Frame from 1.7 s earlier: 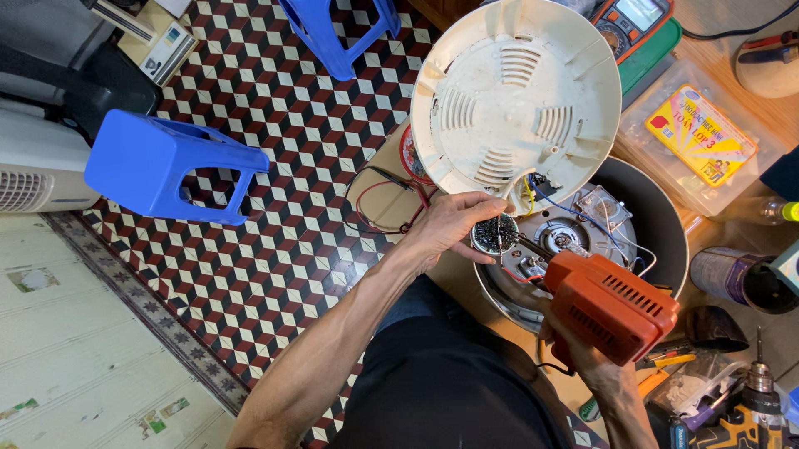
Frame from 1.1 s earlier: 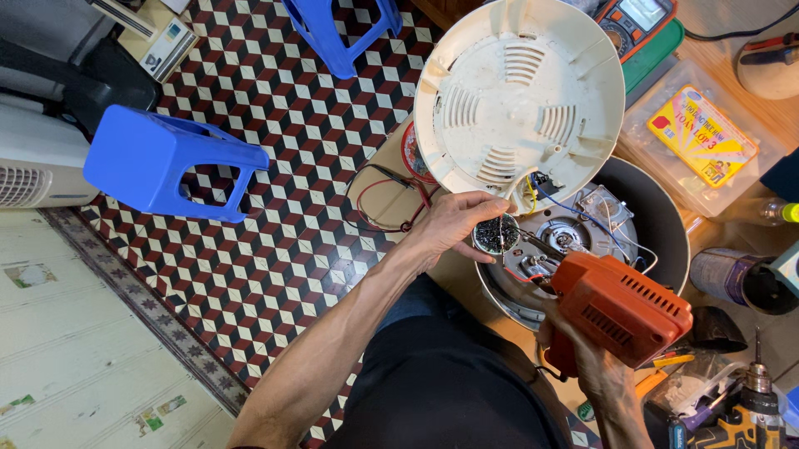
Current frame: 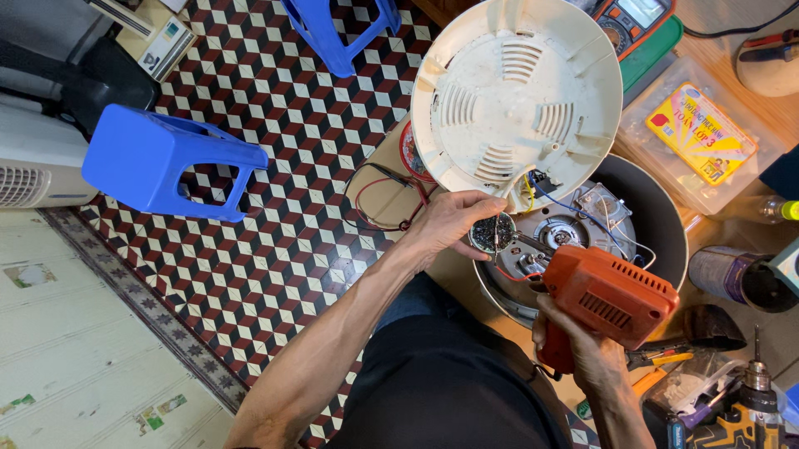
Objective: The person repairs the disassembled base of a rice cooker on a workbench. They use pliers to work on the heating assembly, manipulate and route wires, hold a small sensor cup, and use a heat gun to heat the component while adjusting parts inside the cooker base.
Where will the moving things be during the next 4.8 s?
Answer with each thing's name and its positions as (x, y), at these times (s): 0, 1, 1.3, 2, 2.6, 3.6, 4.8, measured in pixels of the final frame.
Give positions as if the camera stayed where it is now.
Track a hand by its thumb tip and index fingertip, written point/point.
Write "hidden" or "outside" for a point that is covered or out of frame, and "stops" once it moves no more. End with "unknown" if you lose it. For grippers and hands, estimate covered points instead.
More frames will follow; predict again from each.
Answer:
left hand: (501, 203)/(508, 212) (501, 203)/(502, 211) (497, 203)/(502, 209) (492, 224)/(498, 201) (491, 232)/(497, 207) stops
right hand: (543, 300)/(543, 311) (543, 299)/(545, 305) (544, 300)/(543, 300) (548, 301)/(546, 297) (544, 296)/(540, 290) (545, 298)/(544, 301) (546, 300)/(545, 307)

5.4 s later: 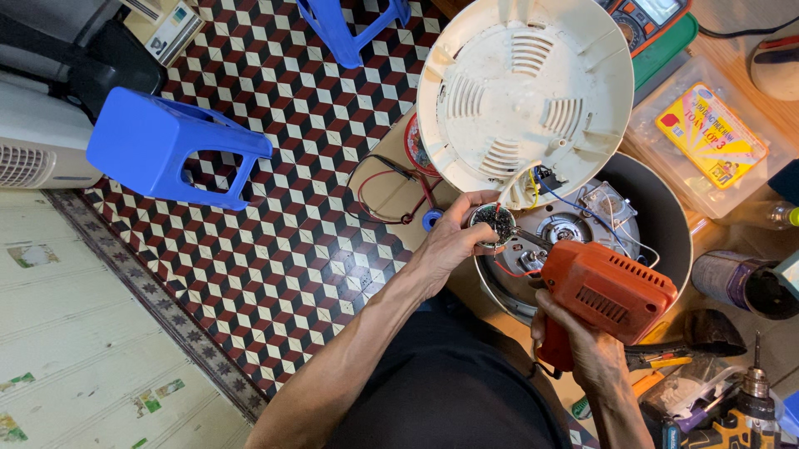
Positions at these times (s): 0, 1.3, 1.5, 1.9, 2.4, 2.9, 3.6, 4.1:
orange soldering gun: (605, 291) (610, 292) (611, 294) (612, 296) (621, 297) (613, 298) stops

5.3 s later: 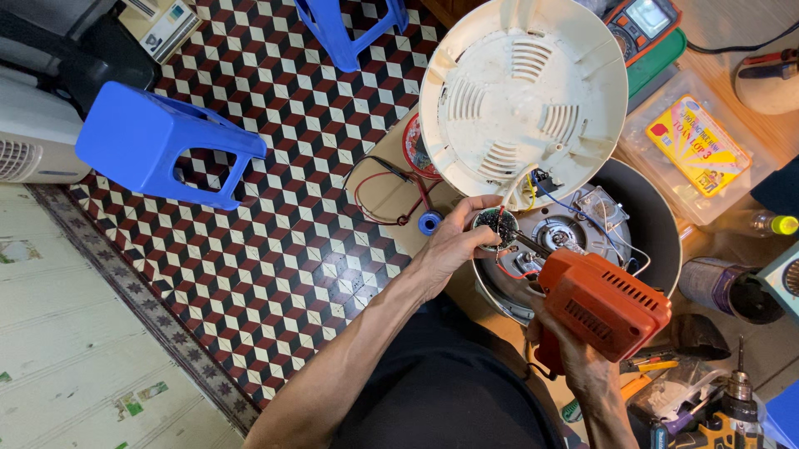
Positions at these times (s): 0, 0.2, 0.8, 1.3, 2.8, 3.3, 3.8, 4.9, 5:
orange soldering gun: (602, 303) (603, 303) (615, 309) (629, 321) (461, 403) (479, 393) (506, 395) (569, 316) (564, 286)
small round flux tin: (494, 229) (495, 229) (499, 233) (479, 239) (373, 185) stops
white-sleeved red wire: (499, 224) (499, 224) (499, 224) (499, 224) (443, 215) (502, 213) (513, 208) (458, 199) (467, 194)
left hand: (497, 236)/(500, 205) (498, 234)/(501, 204) (490, 229)/(503, 210) (465, 234)/(481, 215) (454, 212)/(466, 206) (502, 211)/(512, 204) (516, 206)/(528, 200) (478, 175)/(476, 170) (478, 171)/(478, 152)
right hand: (539, 305)/(538, 309) (539, 304)/(540, 310) (548, 304)/(547, 299) (557, 308)/(554, 292) (441, 339)/(460, 335) (443, 336)/(459, 333) (463, 331)/(483, 333) (504, 298)/(509, 300) (502, 279)/(502, 290)

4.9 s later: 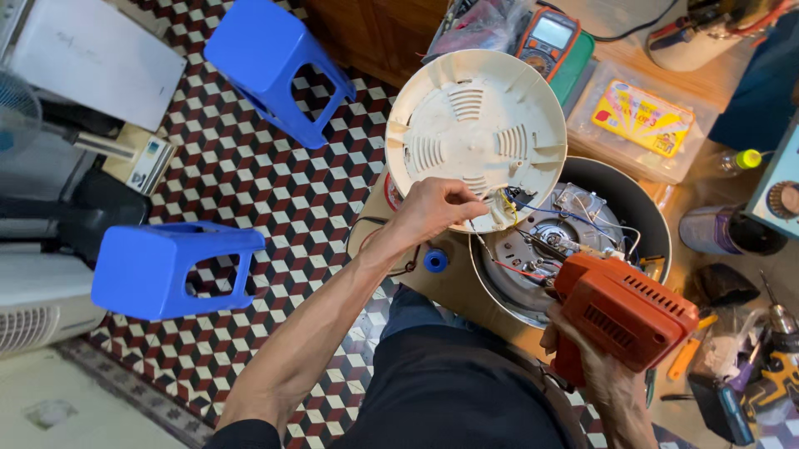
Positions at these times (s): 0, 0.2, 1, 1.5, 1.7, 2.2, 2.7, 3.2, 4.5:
orange soldering gun: (622, 309) (603, 281) (595, 263) (615, 255) (625, 250) (634, 249) (637, 248) (628, 245) (626, 247)
white-sleeved red wire: (478, 236) (480, 228) (487, 224) (500, 214) (506, 212) stops
left hand: (486, 208)/(481, 203) (483, 203)/(475, 186) (492, 199)/(488, 179) (513, 188)/(504, 169) (521, 183)/(511, 164) (526, 181)/(515, 161) (520, 178)/(510, 162) (512, 180)/(509, 164) (508, 182)/(503, 163)
right hand: (554, 312)/(558, 312) (544, 295)/(547, 304) (540, 280)/(540, 283) (557, 270)/(554, 270) (565, 265)/(561, 262) (571, 266)/(569, 266) (571, 263)/(571, 264) (569, 262)/(567, 256) (568, 264)/(563, 261)

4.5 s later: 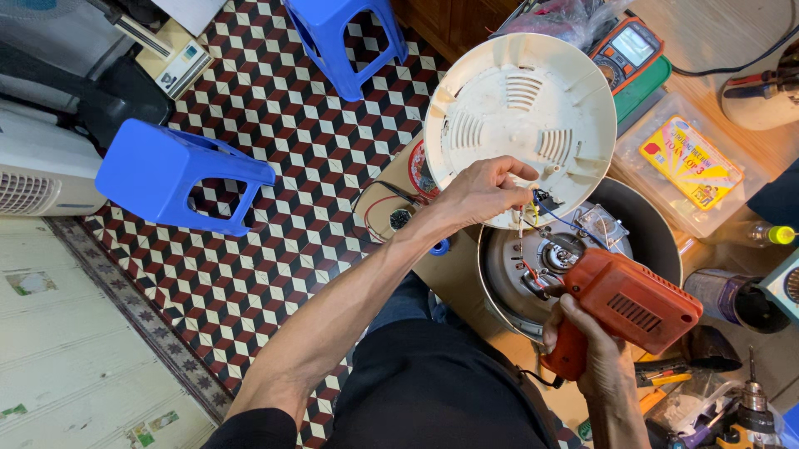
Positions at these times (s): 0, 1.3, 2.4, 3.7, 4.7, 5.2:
orange soldering gun: (628, 299) (628, 305) (632, 309) (630, 438) (618, 368) (650, 442)
white-sleeved red wire: (521, 227) (523, 227) (522, 228) (535, 273) (566, 271) (566, 271)
left hand: (530, 200)/(531, 180) (535, 198)/(535, 179) (529, 200)/(530, 178) (510, 240)/(512, 222) (496, 228)/(492, 216) (517, 247)/(521, 241)
right hand: (564, 298)/(561, 294) (560, 303)/(557, 298) (564, 304)/(563, 304) (612, 435)/(655, 448) (629, 389)/(652, 386) (592, 390)/(618, 379)

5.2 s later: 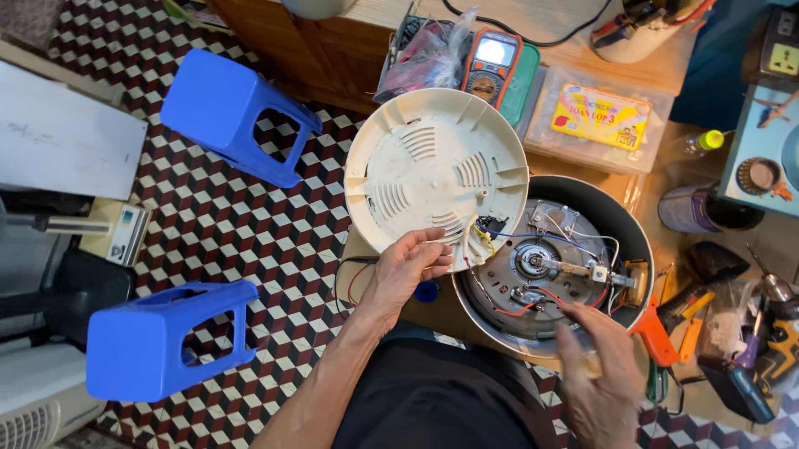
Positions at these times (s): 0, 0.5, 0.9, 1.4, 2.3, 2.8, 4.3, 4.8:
white-sleeved red wire: (467, 256) (477, 249) (522, 249) (516, 259) (492, 271) (488, 276) (490, 298) (492, 301)
left hand: (437, 243)/(444, 234) (470, 240)/(486, 249) (507, 230)/(517, 238) (505, 230)/(513, 244) (493, 248)/(499, 253) (490, 249)/(497, 257) (482, 261)/(495, 276) (484, 268)/(495, 278)
right hand: (559, 333)/(575, 311) (527, 319)/(541, 306) (568, 300)/(569, 293) (575, 300)/(576, 294) (549, 315)/(549, 302) (537, 318)/(535, 307) (522, 325)/(542, 308) (526, 333)/(531, 326)

